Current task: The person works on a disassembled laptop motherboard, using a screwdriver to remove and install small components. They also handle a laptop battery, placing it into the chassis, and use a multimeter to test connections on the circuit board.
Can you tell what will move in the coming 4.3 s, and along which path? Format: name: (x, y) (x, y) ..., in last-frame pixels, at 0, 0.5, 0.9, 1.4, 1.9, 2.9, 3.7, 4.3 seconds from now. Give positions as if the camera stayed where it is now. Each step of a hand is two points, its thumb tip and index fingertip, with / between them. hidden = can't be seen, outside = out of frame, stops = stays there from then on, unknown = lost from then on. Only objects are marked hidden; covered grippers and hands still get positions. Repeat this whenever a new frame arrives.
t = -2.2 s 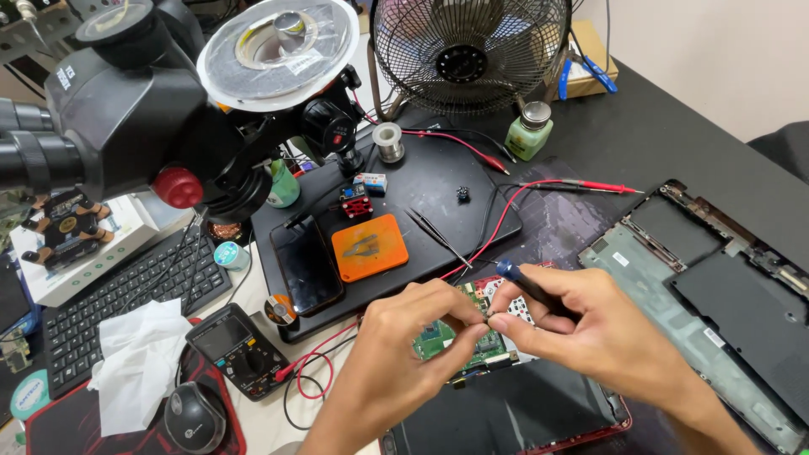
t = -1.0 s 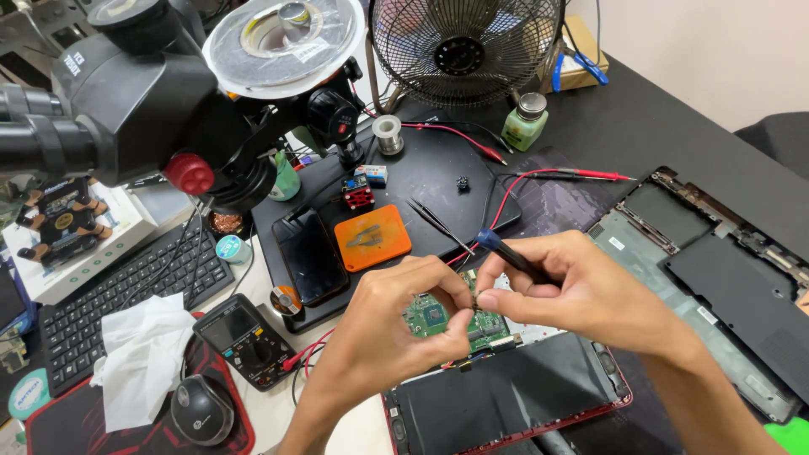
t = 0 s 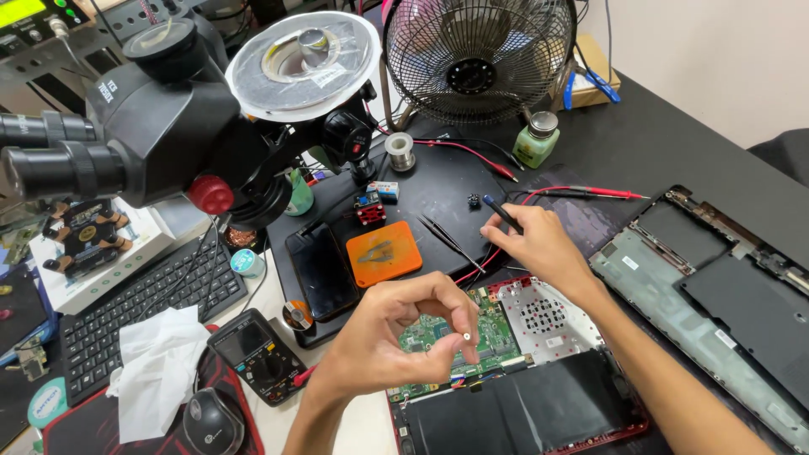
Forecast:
black screwdriver with blue cap: (512, 222) (529, 221) (570, 225) (646, 282) (627, 291) (372, 317) (341, 342) (353, 332)
tiny silver screw: (466, 336) (458, 324) (449, 306) (452, 294) (457, 296) hidden hidden hidden
left hand: (460, 348)/(460, 332) (453, 328)/(452, 317) (444, 308)/(445, 298) (443, 302)/(443, 294) (452, 304)/(449, 297) (382, 407)/(376, 382) (378, 406)/(374, 380) (371, 409)/(374, 377)
right hand: (486, 231)/(492, 231) (502, 218)/(512, 225) (564, 237)/(558, 216) (689, 282)/(715, 271) (644, 284)/(679, 258) (388, 323)/(390, 292) (349, 355)/(346, 324) (354, 342)/(364, 313)

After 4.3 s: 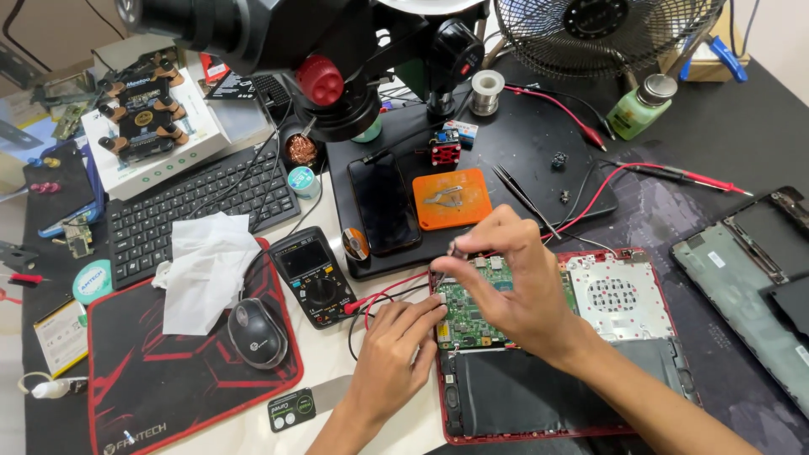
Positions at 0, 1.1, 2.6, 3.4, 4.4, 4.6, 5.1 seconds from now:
black screwdriver with blue cap: (450, 257) (468, 233) (645, 211) (669, 230) (623, 232) (612, 230) (626, 226)
small bunch of dark screws: (564, 197) (564, 197) (580, 202) (600, 218) hidden hidden hidden
left hand: (429, 339)/(439, 310) (438, 323)/(448, 299) (575, 201)/(587, 201) (592, 218)/(590, 208) (591, 213)/(586, 205) (586, 214)/(581, 206) (584, 227)/(585, 217)
right hand: (446, 268)/(470, 238) (465, 241)/(480, 210) (618, 213)/(613, 185) (618, 225)/(615, 214) (601, 241)/(608, 209) (593, 241)/(604, 212) (591, 234)/(604, 217)

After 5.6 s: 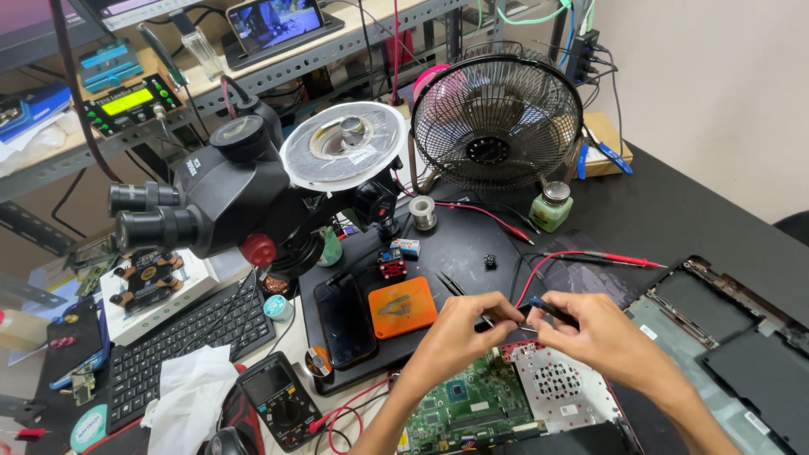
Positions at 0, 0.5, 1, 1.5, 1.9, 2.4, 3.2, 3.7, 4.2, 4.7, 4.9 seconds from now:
black screwdriver with blue cap: (564, 317) (577, 308) (561, 306) (562, 309) (587, 273) (604, 273) (694, 381) (689, 401) (687, 395) (677, 401) (682, 405)
tiny silver screw: hidden hidden hidden (521, 314) (501, 301) (497, 294) (630, 391) (636, 413) (635, 413) hidden hidden
left hand: (510, 326)/(517, 316) (498, 299)/(504, 292) (531, 327)/(525, 306) (520, 320)/(512, 310) (494, 306)/(499, 302) (481, 296)/(492, 299) (569, 387)/(568, 374) outside outside outside/(620, 440) outside/(619, 425)
right hand: (534, 331)/(538, 318) (554, 324)/(560, 311) (535, 313)/(532, 318) (533, 311)/(526, 317) (576, 290)/(567, 259) (621, 276)/(632, 257) (704, 391)/(768, 363) (697, 417)/(748, 392) (684, 412)/(717, 376) (686, 416)/(710, 380) (680, 422)/(707, 387)

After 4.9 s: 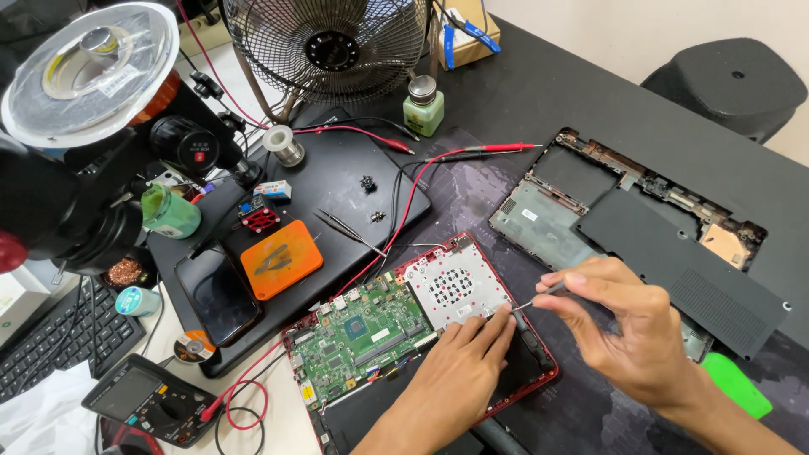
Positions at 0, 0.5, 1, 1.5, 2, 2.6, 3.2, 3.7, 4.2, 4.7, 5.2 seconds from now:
black screwdriver with blue cap: (547, 292) (563, 291) (584, 281) (589, 278) (589, 273) (558, 292) (544, 290) (542, 294) (545, 292) (546, 294) (540, 289)
left hand: (501, 370)/(507, 323) (497, 366)/(503, 336) (491, 320)/(490, 315) (483, 319)/(489, 311) (480, 311)/(486, 311) (496, 337)/(497, 318) (503, 391)/(502, 347) (501, 388)/(502, 345) (501, 387)/(501, 348) stops
right hand: (550, 308)/(563, 269) (573, 304)/(597, 264) (607, 272)/(653, 241) (621, 262)/(656, 243) (629, 262)/(666, 230) (591, 292)/(622, 258) (565, 295)/(585, 265) (551, 299)/(585, 270) (555, 293)/(587, 267) (551, 295)/(585, 269) (556, 294)/(578, 269)

